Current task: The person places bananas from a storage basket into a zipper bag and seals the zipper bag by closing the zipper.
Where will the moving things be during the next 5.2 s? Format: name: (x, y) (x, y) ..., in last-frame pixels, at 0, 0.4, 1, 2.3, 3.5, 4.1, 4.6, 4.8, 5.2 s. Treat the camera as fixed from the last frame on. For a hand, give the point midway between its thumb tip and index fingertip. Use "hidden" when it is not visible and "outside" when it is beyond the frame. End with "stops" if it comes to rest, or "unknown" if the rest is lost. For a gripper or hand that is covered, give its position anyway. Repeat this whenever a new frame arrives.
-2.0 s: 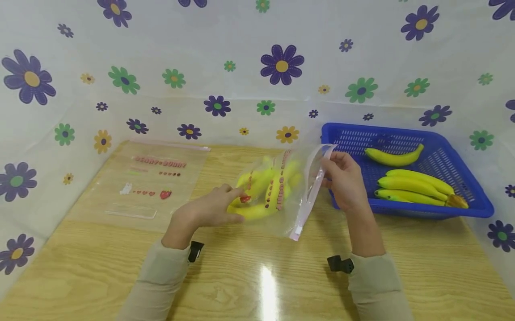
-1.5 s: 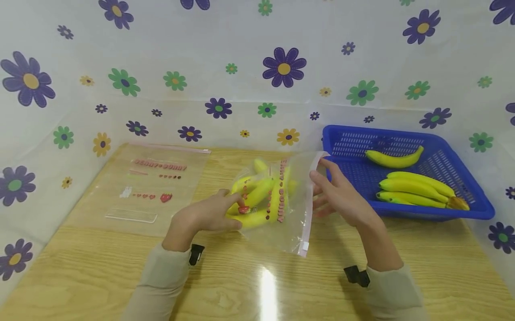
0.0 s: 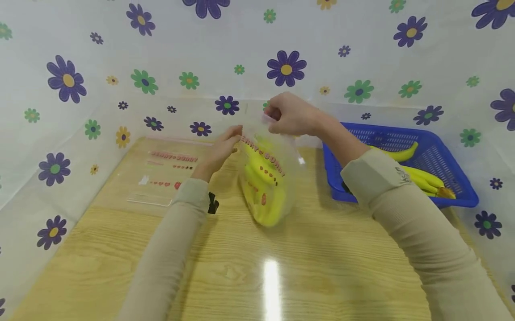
clear zipper bag of bananas: (268, 174) (273, 169) (269, 167) (265, 169) (271, 165) (273, 164) (270, 165) (272, 167) (276, 167)
left hand: (237, 133) (232, 134) (217, 139) (209, 138) (212, 129) stops
right hand: (261, 129) (258, 128) (306, 138) (311, 145) (321, 138) (326, 136) (326, 137) (328, 136) (334, 135)

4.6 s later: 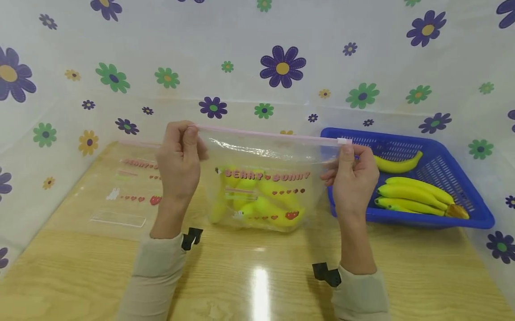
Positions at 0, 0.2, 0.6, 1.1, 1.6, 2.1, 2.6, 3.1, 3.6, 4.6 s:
clear zipper bag of bananas: (264, 181) (267, 183) (272, 185) (271, 188) (270, 184) (271, 183) (274, 182) (273, 191) stops
left hand: (194, 131) (198, 131) (193, 135) (194, 140) (196, 137) (194, 134) (224, 139) (280, 166) (294, 175) (276, 162)
right hand: (330, 148) (333, 148) (340, 146) (341, 153) (337, 147) (336, 147) (335, 147) (313, 159) (297, 172) (304, 164)

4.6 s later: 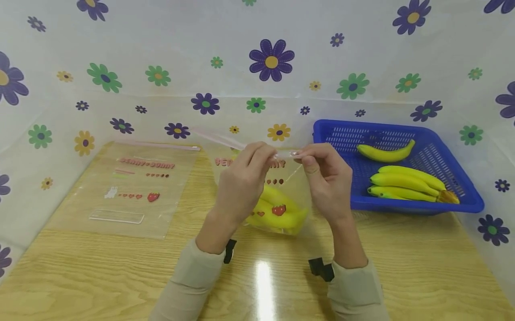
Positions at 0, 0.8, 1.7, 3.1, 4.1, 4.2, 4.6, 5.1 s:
clear zipper bag of bananas: (262, 185) (260, 182) (253, 173) (259, 181) (256, 176) (255, 173) (253, 171) (258, 174)
right hand: (292, 156) (281, 167) (275, 162) (286, 169) (250, 222) (249, 209) (264, 178) (284, 169)

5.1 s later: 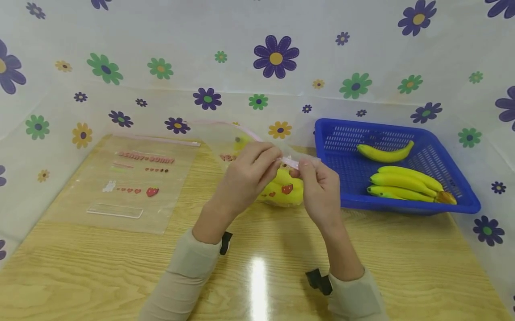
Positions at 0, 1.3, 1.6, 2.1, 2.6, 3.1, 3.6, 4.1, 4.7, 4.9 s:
clear zipper bag of bananas: (262, 171) (263, 172) (264, 173) (265, 174) (268, 176) (272, 179) (276, 182) (275, 183) (279, 183) (280, 184)
left hand: (271, 159) (256, 147) (269, 155) (263, 152) (262, 154) (256, 154) (254, 155) (243, 150) (227, 143) (219, 139)
right hand: (287, 166) (293, 167) (276, 162) (278, 162) (274, 163) (275, 164) (277, 164) (281, 164) (287, 162) (290, 161)

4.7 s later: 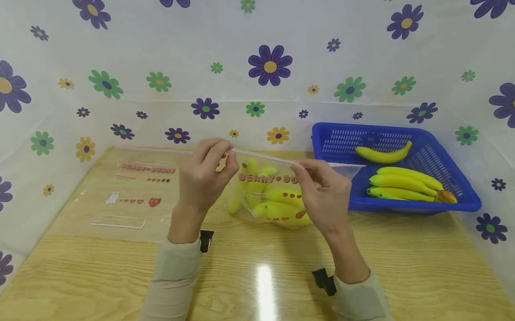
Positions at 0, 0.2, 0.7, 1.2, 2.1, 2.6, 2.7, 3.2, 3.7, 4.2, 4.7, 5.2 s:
clear zipper bag of bananas: (276, 187) (277, 188) (279, 188) (280, 184) (263, 179) (255, 185) stops
left hand: (224, 150) (216, 147) (214, 138) (232, 159) (211, 164) (218, 162) (225, 171) (238, 179) (236, 186) (228, 186) (221, 186) (217, 186)
right hand: (283, 167) (285, 166) (291, 164) (328, 148) (298, 163) (285, 153) (270, 168) (253, 190) (257, 189) (262, 193) (269, 192) (273, 188)

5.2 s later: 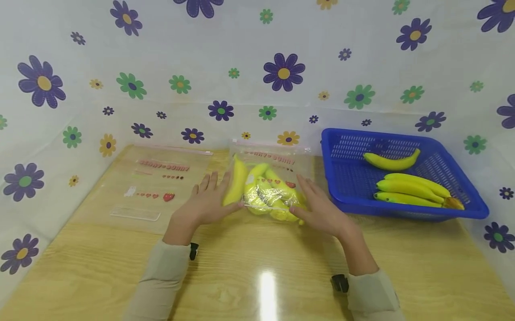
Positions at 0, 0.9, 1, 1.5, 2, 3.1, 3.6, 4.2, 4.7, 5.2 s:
empty clear zipper bag: (150, 185) (150, 185) (149, 186) (150, 186) (149, 191) (155, 197) (156, 186) (159, 181) stops
left hand: (229, 184) (170, 176) (161, 182) (138, 196) (135, 201) (151, 215) (148, 209) (157, 206) (156, 203) unknown

